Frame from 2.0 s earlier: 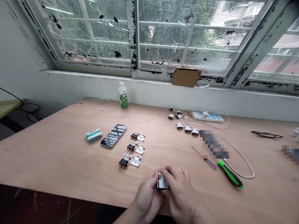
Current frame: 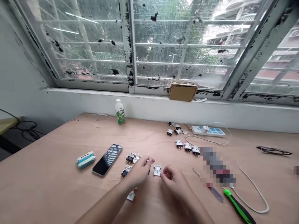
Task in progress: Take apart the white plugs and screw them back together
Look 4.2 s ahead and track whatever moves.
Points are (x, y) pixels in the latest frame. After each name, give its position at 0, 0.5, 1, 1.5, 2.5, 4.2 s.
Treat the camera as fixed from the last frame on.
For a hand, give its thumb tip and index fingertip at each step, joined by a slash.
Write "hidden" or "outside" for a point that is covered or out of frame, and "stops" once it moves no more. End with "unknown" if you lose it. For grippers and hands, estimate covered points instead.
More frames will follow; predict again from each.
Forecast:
white plug with black pronged base: (149, 170) (149, 164) (146, 163) (145, 162) hidden (145, 162)
white plug cover: (157, 170) (157, 170) (152, 166) (152, 163) stops
white plug with black pronged base: (179, 144) (179, 144) (179, 144) (179, 144) (179, 144) (181, 165)
white plug cover: (179, 142) (179, 142) (179, 142) (179, 142) (179, 142) (183, 163)
left hand: (153, 159)/(155, 162) (154, 158)/(153, 159) (151, 158)/(150, 159) (149, 159)/(150, 158) (153, 158)/(160, 155) (186, 172)/(183, 166)
right hand: (163, 173)/(164, 178) (161, 175)/(161, 177) (154, 171)/(153, 172) (154, 167)/(153, 169) (169, 165)/(168, 166) (243, 208)/(241, 203)

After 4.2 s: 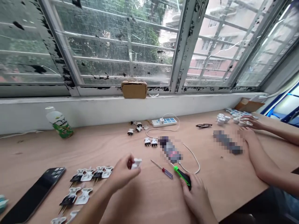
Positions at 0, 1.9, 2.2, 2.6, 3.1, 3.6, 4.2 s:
white plug with black pronged base: (135, 164) outside stops
white plug cover: (136, 162) outside stops
green and black screwdriver: (182, 176) hidden hidden outside outside outside outside
left hand: (138, 170)/(135, 166) outside/(111, 214) stops

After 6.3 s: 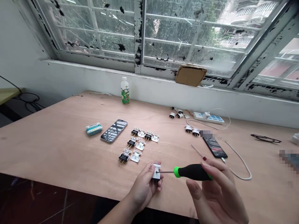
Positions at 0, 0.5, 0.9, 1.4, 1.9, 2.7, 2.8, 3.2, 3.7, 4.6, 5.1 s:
white plug with black pronged base: (156, 175) (156, 174) (156, 175) (156, 174) (155, 174) (155, 174) (154, 173) (155, 174) (155, 173) (161, 178) (158, 175)
white plug cover: (156, 171) (157, 171) (157, 171) (157, 171) (155, 171) (155, 173) (154, 172) (155, 172) (155, 172) (161, 175) (168, 170)
green and black screwdriver: (190, 172) (189, 171) (193, 170) (192, 170) (193, 171) (210, 175) (210, 175) (239, 170) (220, 163) stops
left hand: (153, 164)/(160, 163) (155, 163)/(160, 163) (155, 163)/(160, 163) (155, 163)/(160, 163) (152, 162)/(160, 162) (165, 176)/(161, 165) (165, 175)/(160, 165) (166, 176)/(159, 166) (166, 176)/(160, 167) (161, 165)/(168, 165) (159, 161)/(163, 165)
right hand: (194, 179)/(204, 167) (192, 178)/(205, 165) (196, 179)/(210, 164) (198, 179)/(211, 160) (193, 179)/(207, 165) (217, 178)/(231, 170) (218, 178)/(230, 170) (241, 170)/(257, 178) (222, 167)/(227, 163) (166, 187)/(157, 170) (166, 178)/(167, 164)

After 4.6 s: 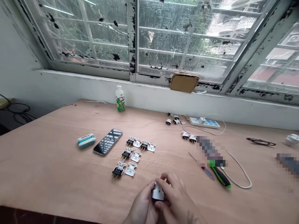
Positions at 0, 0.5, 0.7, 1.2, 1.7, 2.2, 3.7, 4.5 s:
white plug with black pronged base: (158, 195) (154, 191) (153, 189) (153, 173) (148, 161) (148, 161) hidden hidden
white plug cover: (158, 191) (165, 185) (170, 181) (160, 172) (154, 163) (154, 162) (150, 162) (151, 162)
left hand: (158, 179)/(166, 178) (155, 176)/(160, 179) (153, 172)/(158, 177) (157, 164)/(156, 168) (150, 152)/(148, 158) (149, 152)/(147, 156) (151, 152)/(150, 157) (150, 157)/(160, 154)
right hand: (163, 205)/(154, 185) (163, 194)/(164, 178) (169, 186)/(170, 176) (163, 179)/(163, 172) (154, 167)/(156, 163) (154, 167)/(156, 163) (153, 167)/(152, 164) (176, 169)/(173, 165)

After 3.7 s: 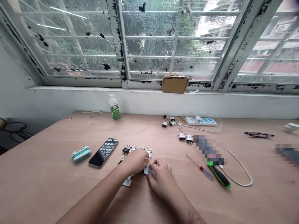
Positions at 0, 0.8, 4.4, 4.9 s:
white plug with black pronged base: (182, 137) (182, 137) (145, 217) (147, 216)
left hand: (147, 159)/(146, 164) (146, 164)/(156, 160) (146, 212)/(151, 206) (143, 206)/(150, 202)
right hand: (150, 175)/(149, 171) (172, 175)/(169, 171) unknown

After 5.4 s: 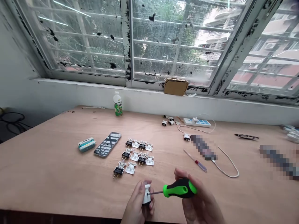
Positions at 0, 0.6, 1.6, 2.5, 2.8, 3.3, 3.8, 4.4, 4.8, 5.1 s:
green and black screwdriver: (177, 190) (169, 179) (170, 177) (172, 179) (173, 180) (173, 179) stops
right hand: (182, 200)/(188, 179) (179, 189)/(184, 168) (175, 183)/(182, 164) (175, 184)/(182, 170) (177, 186)/(183, 170) (181, 186)/(184, 171) (181, 183)/(182, 169) (174, 187)/(178, 169) (176, 183)/(181, 166) (182, 183)/(182, 164)

